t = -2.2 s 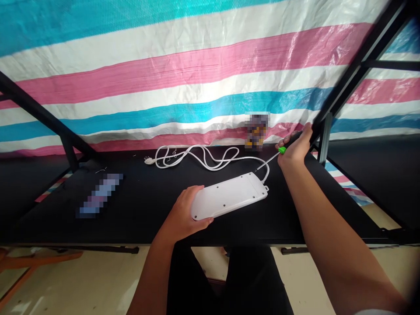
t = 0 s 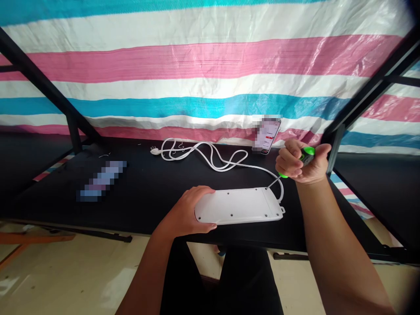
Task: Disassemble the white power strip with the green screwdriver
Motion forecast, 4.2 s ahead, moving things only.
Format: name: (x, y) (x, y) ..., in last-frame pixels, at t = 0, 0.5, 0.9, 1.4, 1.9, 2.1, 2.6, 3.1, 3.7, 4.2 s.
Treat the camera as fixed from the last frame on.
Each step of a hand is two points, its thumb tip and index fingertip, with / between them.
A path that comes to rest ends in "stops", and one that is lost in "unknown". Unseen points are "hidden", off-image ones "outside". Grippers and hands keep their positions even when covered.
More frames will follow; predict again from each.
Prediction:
right hand: (325, 125)/(303, 154) (323, 146)/(300, 158) (328, 141)/(300, 153) (325, 145)/(298, 153) (321, 139)/(301, 158) (318, 139)/(300, 153) (323, 141)/(300, 156) (329, 138)/(298, 149) (323, 143)/(302, 155) (323, 138)/(310, 157)

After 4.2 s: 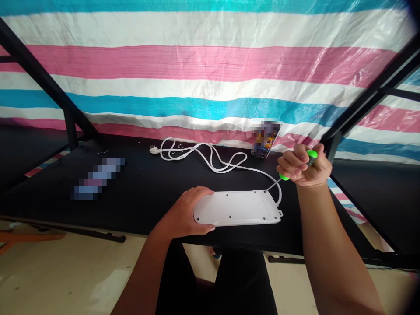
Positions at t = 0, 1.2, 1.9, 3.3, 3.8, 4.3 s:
white power strip: (237, 207) (236, 208) (236, 208) (243, 231) stops
green and black screwdriver: (291, 171) (290, 170) (290, 171) (320, 209) (323, 199) (308, 203)
left hand: (210, 227)/(214, 195) (210, 226)/(214, 195) (211, 226)/(213, 195) (213, 242)/(221, 202) (214, 240)/(220, 200) (214, 242)/(216, 200)
right hand: (322, 144)/(309, 162) (320, 144)/(302, 157) (333, 144)/(300, 154) (371, 187)/(330, 186) (354, 179)/(336, 180) (342, 176)/(324, 177)

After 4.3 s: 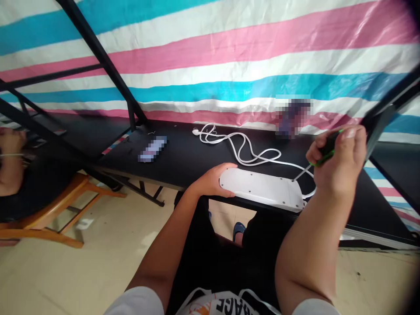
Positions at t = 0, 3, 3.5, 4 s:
green and black screwdriver: (318, 160) (335, 159) (318, 151) (337, 160)
right hand: (350, 130)/(339, 138) (386, 142)/(357, 143) (347, 137)/(333, 137) outside/(352, 141)

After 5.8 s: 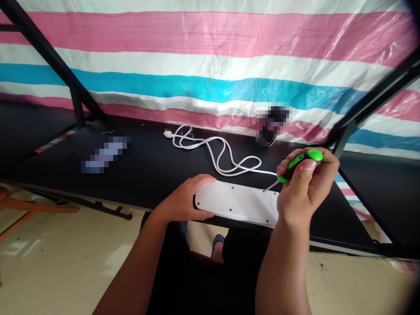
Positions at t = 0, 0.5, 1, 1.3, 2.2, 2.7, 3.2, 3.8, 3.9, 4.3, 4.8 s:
green and black screwdriver: (291, 172) (289, 174) (291, 174) (289, 173) (295, 177) (297, 178) (297, 178) (294, 174) (296, 176) (297, 177) (296, 173)
right hand: (313, 159)/(306, 156) (326, 160)/(298, 155) (327, 162)/(303, 151) (312, 160)/(305, 153) (345, 164)/(309, 157) (353, 164)/(313, 159) (346, 166)/(321, 161) (344, 159)/(306, 156) (353, 160)/(310, 156) (361, 159)/(310, 154) (339, 156)/(317, 151)

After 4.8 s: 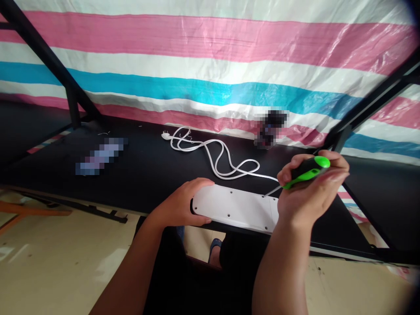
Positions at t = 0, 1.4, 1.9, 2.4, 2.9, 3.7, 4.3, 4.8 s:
green and black screwdriver: (295, 179) (291, 176) (290, 173) (293, 173) (295, 174) (294, 175) (318, 184) (316, 196)
right hand: (338, 163)/(316, 157) (323, 160)/(302, 155) (322, 159)/(296, 153) (318, 161)/(304, 156) (333, 163)/(302, 156) (317, 160)/(305, 159) (380, 170)/(334, 162) (372, 164)/(324, 169)

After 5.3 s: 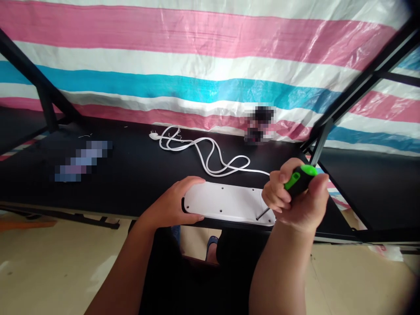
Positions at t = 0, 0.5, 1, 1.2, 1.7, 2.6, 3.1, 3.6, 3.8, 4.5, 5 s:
white power strip: (230, 204) (228, 196) stops
green and black screwdriver: (285, 191) (282, 189) (279, 190) (283, 194) (282, 191) (277, 188) (281, 188) (283, 188) (280, 187) (283, 188) (284, 190)
right hand: (325, 170)/(286, 183) (318, 173)/(291, 173) (321, 172)/(284, 179) (336, 175)/(286, 191) (323, 175)/(293, 175) (307, 170)/(281, 172) (328, 162)/(285, 177) (335, 164)/(291, 172) (321, 164)/(291, 170) (330, 169)/(296, 170) (331, 165)/(291, 178)

